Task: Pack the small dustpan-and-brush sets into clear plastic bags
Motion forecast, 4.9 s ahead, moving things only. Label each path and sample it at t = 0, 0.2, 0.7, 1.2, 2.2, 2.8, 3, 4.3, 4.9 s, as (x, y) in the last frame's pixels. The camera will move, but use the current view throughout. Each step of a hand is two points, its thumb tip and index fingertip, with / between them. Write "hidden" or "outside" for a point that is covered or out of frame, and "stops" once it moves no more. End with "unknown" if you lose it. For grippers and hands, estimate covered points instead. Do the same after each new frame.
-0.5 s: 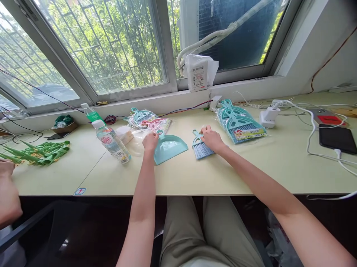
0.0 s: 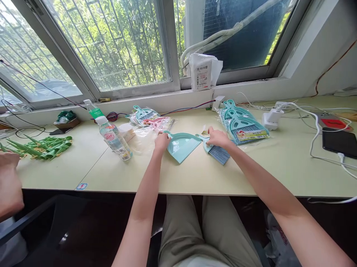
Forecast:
teal dustpan: (182, 145) (186, 147) (199, 152) (202, 155) (180, 136) (186, 131) (186, 129) (192, 126) (191, 131)
teal hand brush: (215, 150) (209, 138) (195, 153) (201, 155) (180, 138) (186, 133) (186, 131) (193, 127) (193, 131)
colorful label card of the teal set: (205, 133) (205, 133) (205, 133) (205, 133) (202, 127) (189, 135) (189, 134) (200, 129) (199, 134)
clear plastic bag of the teal set: (143, 141) (143, 141) (143, 141) (143, 141) (143, 141) (143, 141) (143, 141) (165, 127) (161, 132)
left hand: (169, 138)/(169, 141) (176, 138)/(175, 142) (193, 144)/(186, 144) (199, 143)/(191, 141) (177, 136)/(174, 133) (185, 138)/(182, 128) (186, 137)/(182, 127) (171, 130)/(174, 127) (165, 130)/(166, 129)
right hand: (209, 144)/(208, 134) (205, 132)/(206, 126) (194, 138)/(192, 138) unknown

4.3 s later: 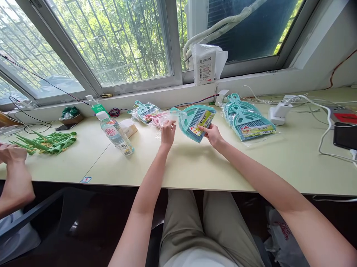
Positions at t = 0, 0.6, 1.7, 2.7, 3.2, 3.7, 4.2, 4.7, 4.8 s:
teal dustpan: (194, 121) (193, 127) (189, 119) (192, 118) (194, 121) (196, 117) (195, 116) (182, 119) (183, 122)
teal hand brush: (195, 122) (195, 127) (191, 120) (194, 119) (195, 122) (197, 119) (196, 118) (183, 120) (184, 124)
colorful label card of the teal set: (201, 124) (201, 128) (199, 123) (203, 122) (200, 125) (200, 126) (202, 126) (188, 124) (186, 126)
clear plastic bag of the teal set: (166, 122) (162, 127) (182, 109) (191, 117) (193, 122) (197, 119) (196, 118) (184, 120) (184, 124)
left hand: (173, 125)/(176, 122) (166, 125)/(167, 124) (177, 117)/(170, 115) (198, 134)/(202, 131) (207, 140)/(215, 136) (181, 120)/(186, 120) (190, 124)/(180, 119) (180, 125)/(177, 122) (177, 126)/(176, 124)
right hand: (197, 127)/(201, 124) (198, 132)/(200, 128) (194, 128)/(198, 125) (194, 129)/(198, 127) (195, 131)/(201, 131) (197, 126)/(201, 126) (196, 124)/(199, 123) (201, 125)/(199, 123) (204, 128)/(200, 122)

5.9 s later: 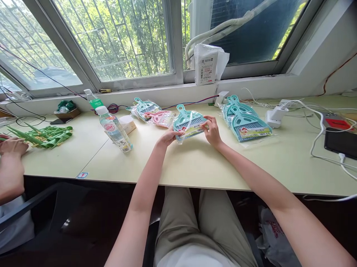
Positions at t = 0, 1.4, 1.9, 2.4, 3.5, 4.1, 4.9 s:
teal dustpan: (189, 122) (192, 118) (198, 111) (202, 110) stops
teal hand brush: (189, 124) (192, 120) (198, 113) (202, 112) stops
colorful label card of the teal set: (191, 131) (193, 126) (197, 116) (204, 116) stops
clear plastic bag of the teal set: (190, 125) (192, 120) (197, 112) (203, 111) stops
pink dustpan: (162, 118) (162, 118) (158, 118) (161, 122) (191, 125) (202, 124) (196, 128)
pink hand brush with white bristles: (163, 119) (163, 119) (159, 118) (162, 122) (193, 127) (205, 125) (195, 129)
colorful label card of the pink set: (168, 119) (168, 119) (165, 118) (168, 121) (202, 131) (214, 128) (210, 131)
clear plastic bag of the pink set: (164, 119) (164, 119) (158, 118) (160, 121) (190, 114) (161, 133) (157, 130)
left hand: (185, 133)/(183, 124) (181, 125)/(175, 120) (165, 126)/(162, 123) (161, 122)/(164, 124) (176, 117)/(178, 120) (149, 125)/(152, 126) (188, 130)/(188, 126)
right hand: (202, 125)/(200, 126) (201, 122)/(208, 109) (194, 109)/(193, 110) unknown

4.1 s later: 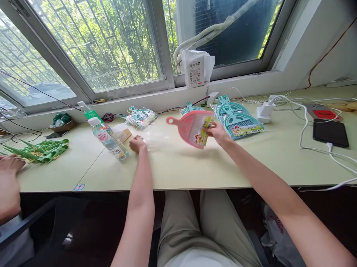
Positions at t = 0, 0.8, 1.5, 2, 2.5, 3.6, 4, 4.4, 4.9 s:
pink dustpan: (192, 128) (187, 132) (190, 133) (192, 131) (175, 139) (181, 140) (201, 148) stops
pink hand brush with white bristles: (195, 128) (187, 133) (188, 138) (192, 138) (217, 129) (210, 143) (198, 151) stops
colorful label card of the pink set: (203, 131) (200, 134) (215, 134) stops
clear plastic bag of the pink set: (153, 140) (139, 140) stops
left hand: (143, 133)/(146, 133) (180, 135)/(180, 130) (180, 129)/(183, 126) (188, 132)/(189, 127) (165, 133)/(167, 134) (166, 137)/(166, 139) (185, 142)/(186, 146) (183, 142)/(188, 141) (185, 140)/(190, 142)
right hand: (201, 129)/(204, 124) (198, 131)/(201, 128) (194, 131)/(195, 134) (194, 129)/(195, 130) (213, 117)/(212, 126) (205, 135)/(210, 135) (194, 140)/(196, 142) (190, 143)/(191, 144) (190, 142)/(191, 142)

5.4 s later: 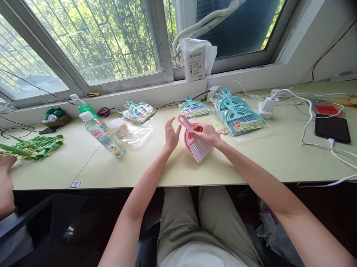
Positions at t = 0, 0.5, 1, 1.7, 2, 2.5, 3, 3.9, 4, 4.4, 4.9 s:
pink dustpan: (196, 139) (176, 125) (172, 126) (188, 131) (184, 123) (192, 122) (196, 122) (192, 132) (192, 132) (188, 128) (187, 123)
pink hand brush with white bristles: (196, 142) (177, 127) (173, 127) (188, 135) (185, 127) (193, 124) (197, 124) (194, 132) (194, 132) (190, 130) (188, 125)
colorful label card of the pink set: (219, 128) (210, 123) (197, 148) (191, 140) (186, 130) (195, 127) (199, 127) (197, 133) (197, 133) (192, 132) (190, 129)
clear plastic bag of the pink set: (137, 134) (137, 134) (137, 134) (137, 134) (137, 134) (137, 134) (162, 130) (160, 126) (161, 126) (165, 114) (179, 113)
left hand: (180, 124)/(179, 118) (173, 126)/(172, 123) (168, 126)/(166, 125) (190, 136)/(190, 124) (185, 131)/(180, 119) (159, 126)/(147, 119) (169, 137)/(173, 140) (164, 132)/(165, 132) (161, 131)/(164, 131) (169, 123)/(170, 124) (166, 116)/(167, 115)
right hand: (191, 131)/(193, 132) (208, 125)/(203, 119) (199, 138)/(196, 136) (197, 127)/(196, 127) (196, 122)/(201, 114) (199, 126)/(201, 122) (203, 125)/(205, 120) (201, 131)/(201, 125) (200, 132)/(201, 126) (196, 129)/(196, 124) (195, 126)/(197, 123)

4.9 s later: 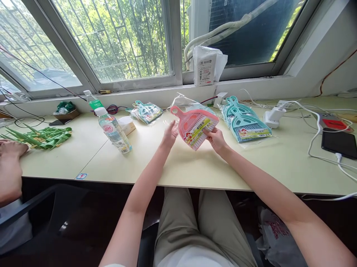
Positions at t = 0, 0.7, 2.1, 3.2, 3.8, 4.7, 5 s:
pink dustpan: (195, 125) (208, 115) (207, 117) (193, 127) (196, 114) stops
pink hand brush with white bristles: (196, 128) (209, 118) (208, 120) (193, 130) (197, 116) stops
colorful label card of the pink set: (198, 131) (210, 122) (209, 124) (194, 133) (198, 119) (198, 115) (198, 115)
clear plastic bag of the pink set: (189, 116) (208, 113) (207, 119) (193, 129) (197, 115) stops
bagged teal dustpan-and-brush set: (146, 112) (146, 112) (146, 112) (146, 112) (146, 112) (146, 111) (163, 123)
left hand: (175, 117)/(175, 117) (194, 127)/(200, 128) (195, 125)/(196, 126) (189, 132)/(191, 130) (180, 125)/(176, 120) (152, 124)/(156, 125) (165, 143)/(169, 144)
right hand: (202, 130)/(204, 126) (214, 122)/(218, 118) (212, 125)/(216, 120) (205, 132)/(207, 122) (208, 118)/(211, 112) (191, 141)/(185, 142) (191, 139)/(184, 134)

